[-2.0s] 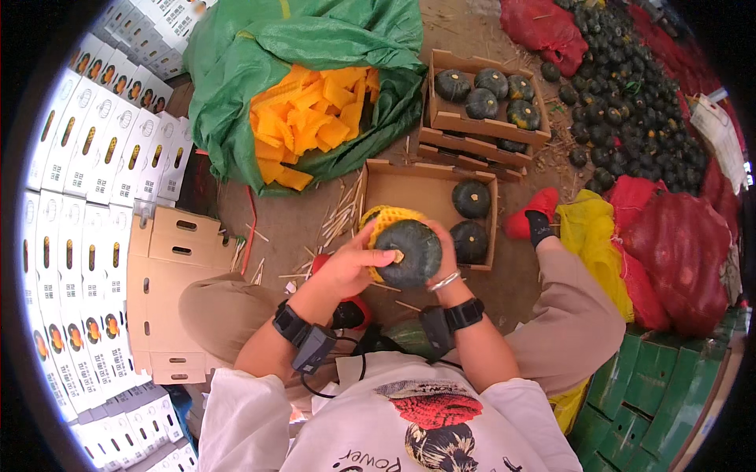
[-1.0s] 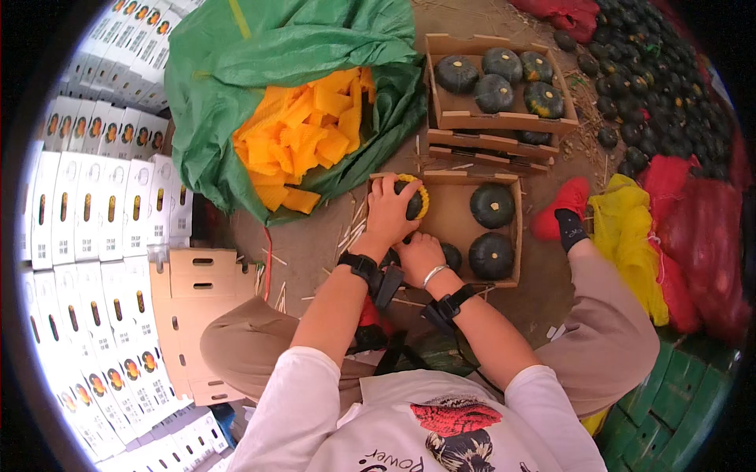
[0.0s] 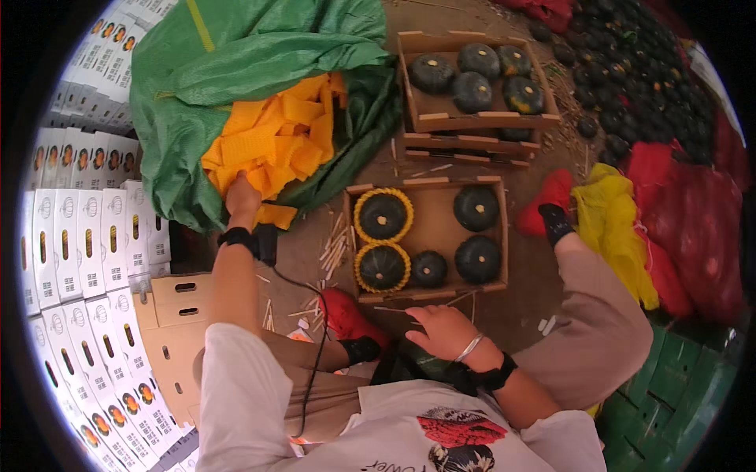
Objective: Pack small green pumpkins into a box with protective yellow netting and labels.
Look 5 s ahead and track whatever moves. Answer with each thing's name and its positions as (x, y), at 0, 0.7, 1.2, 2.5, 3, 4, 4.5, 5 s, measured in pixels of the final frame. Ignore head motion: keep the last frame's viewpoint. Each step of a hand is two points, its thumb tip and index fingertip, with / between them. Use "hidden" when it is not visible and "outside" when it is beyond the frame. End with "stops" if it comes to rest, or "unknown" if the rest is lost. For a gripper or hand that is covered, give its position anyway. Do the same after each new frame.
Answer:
dark green pumpkin: (478, 260) (478, 260) (478, 260) (422, 306) (400, 294) (434, 246) (439, 246) (447, 249)
smaller dark green pumpkin: (429, 269) (429, 269) (429, 269) hidden (433, 283) (489, 260) stops
yellow foam net sleeve: (244, 175) (423, 334) (447, 331) (422, 307) (408, 297) (431, 246) (437, 245) (449, 250)
yellow foam net sleeve: hidden hidden hidden hidden hidden (282, 163) (303, 167) (433, 349)
left hand: (254, 188)/(240, 170) (408, 343)/(407, 314) (419, 346)/(425, 328) (419, 332)/(405, 277) (410, 313)/(403, 261) (313, 179)/(308, 164) (300, 184)/(301, 166) (429, 347)/(425, 335)
right hand: (408, 332)/(410, 308) (440, 323)/(441, 300) (449, 316)/(440, 309) (461, 277)/(455, 273) (427, 267)/(415, 259) (441, 272)/(448, 223) (433, 269)/(445, 222) (448, 328)/(441, 322)

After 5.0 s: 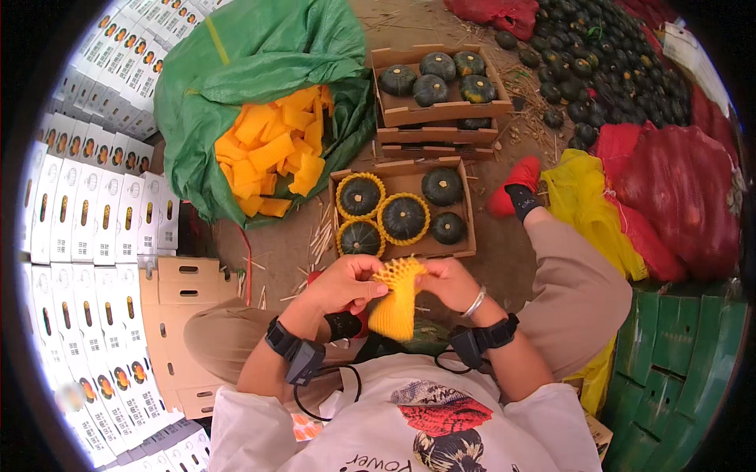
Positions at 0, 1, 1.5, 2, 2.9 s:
dark green pumpkin: (443, 186) (442, 185) (404, 254) (386, 233) (411, 250)
yellow foam net sleeve: (397, 297) (363, 222) (381, 222) (389, 235) (417, 251)
left hand: (389, 290)/(387, 284) (358, 224)/(361, 210) (378, 252)/(390, 216) (368, 235)/(362, 209) (419, 280)/(420, 221)
right hand: (410, 277)/(405, 276) (440, 208)/(436, 171) (409, 231)/(393, 229) (424, 232)/(416, 215) (434, 218)/(412, 218)

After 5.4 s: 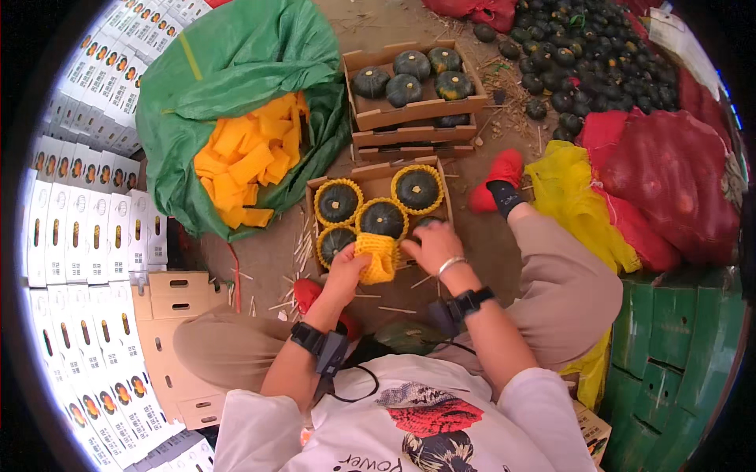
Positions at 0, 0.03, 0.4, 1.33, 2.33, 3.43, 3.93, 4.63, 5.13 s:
smaller dark green pumpkin: (430, 230) (430, 229) (381, 259) (413, 248) (436, 232) (419, 224) stops
yellow foam net sleeve: (376, 257) (372, 254) (368, 255) (421, 248) (433, 234) (419, 224) stops
yellow foam net sleeve: hidden hidden hidden hidden (258, 205) (386, 280) (388, 244) (392, 251) (400, 248)
left hand: (370, 257)/(376, 244) (367, 254)/(373, 241) (383, 266)/(376, 235) (424, 271)/(419, 222) (280, 210)/(276, 197) (376, 285)/(369, 274) (384, 245)/(379, 224) (382, 252)/(380, 242) (384, 248)/(381, 245)
right hand: (413, 251)/(413, 241) (416, 246)/(417, 235) (380, 268)/(380, 233) (439, 225)/(426, 231) (440, 252)/(442, 214) (404, 284)/(400, 272) (401, 250)/(399, 236) (393, 263)/(401, 253) (408, 249)/(411, 247)

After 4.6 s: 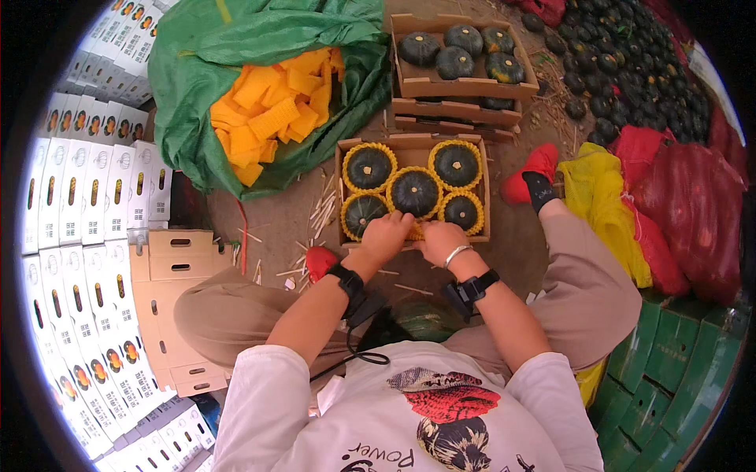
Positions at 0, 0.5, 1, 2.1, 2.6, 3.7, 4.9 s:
yellow foam net sleeve: hidden hidden (276, 105) (394, 188) (409, 153) stops
sheet of orange stickers: hidden hidden hidden hidden hidden (277, 361) (220, 264)
left hand: (406, 231)/(405, 221) (407, 228)/(404, 224) (276, 119)/(278, 94) (397, 190)/(391, 170) (398, 161)/(400, 145) (299, 358)/(300, 365) (226, 302)/(242, 290)
right hand: (416, 244)/(424, 234) (432, 232)/(434, 229) (401, 247)/(398, 236) (407, 211)/(416, 184) (428, 156)/(424, 147) (427, 219)/(430, 197) (304, 300)/(271, 282)

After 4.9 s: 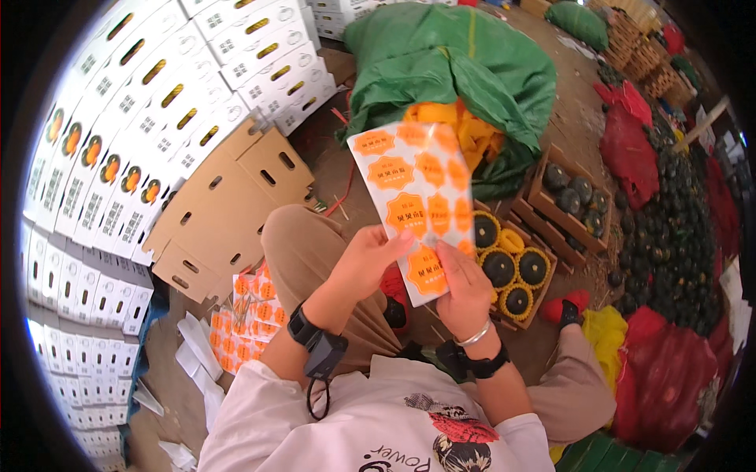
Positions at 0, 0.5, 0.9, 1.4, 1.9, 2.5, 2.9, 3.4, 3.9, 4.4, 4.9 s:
sheet of orange stickers: (416, 203) (391, 254) (407, 253) (428, 250) (444, 249) (445, 237) (436, 228) (442, 228) (439, 229) (426, 275) (435, 254)
orange label sticker: (426, 271) (454, 264) (467, 260) (451, 264) (459, 259) stops
orange label sticker: hidden hidden hidden hidden hidden hidden hidden hidden hidden (447, 295) (497, 270)
left hand: (409, 229)/(421, 232) (416, 286)/(412, 287) (404, 279)/(397, 277) (411, 273)/(407, 267) (422, 277)/(421, 272) (412, 260)/(411, 259) (410, 256)/(409, 254) (416, 251)/(415, 249) (446, 266)/(446, 252) (441, 291)/(442, 288) (438, 280)/(439, 273)
right hand: (437, 275)/(440, 245) (412, 302)/(417, 285) (466, 267)/(466, 268) (454, 270)/(455, 255) (453, 274)/(454, 250) (486, 239)/(487, 241) (472, 237)/(476, 230) (465, 243)/(472, 222) (448, 277)/(464, 251) (453, 298)/(449, 292) (486, 279)/(493, 273)

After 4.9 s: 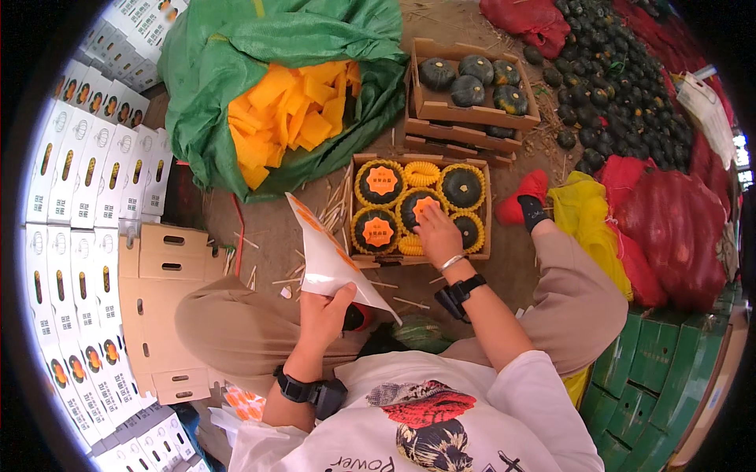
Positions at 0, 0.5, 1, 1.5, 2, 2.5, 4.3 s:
sheet of orange stickers: (332, 260) (338, 267) (342, 253) (343, 257) (328, 270) (306, 267) (109, 226)
orange label sticker: hidden hidden (406, 230) (454, 181) (466, 185) stops
orange label sticker: hidden hidden hidden hidden hidden (383, 308) (457, 229)
left hand: (350, 285)/(349, 275) (331, 279)/(328, 257) (313, 294)/(317, 256) (311, 281)/(304, 252) (308, 284)/(305, 267) (370, 298)/(364, 290) (119, 344)/(104, 323)
right hand: (418, 225)/(423, 214) (407, 233)/(402, 208) (415, 223)/(413, 226) (444, 195)/(449, 180) (374, 304)/(385, 250) (382, 321)/(381, 302) (457, 238)/(455, 224)

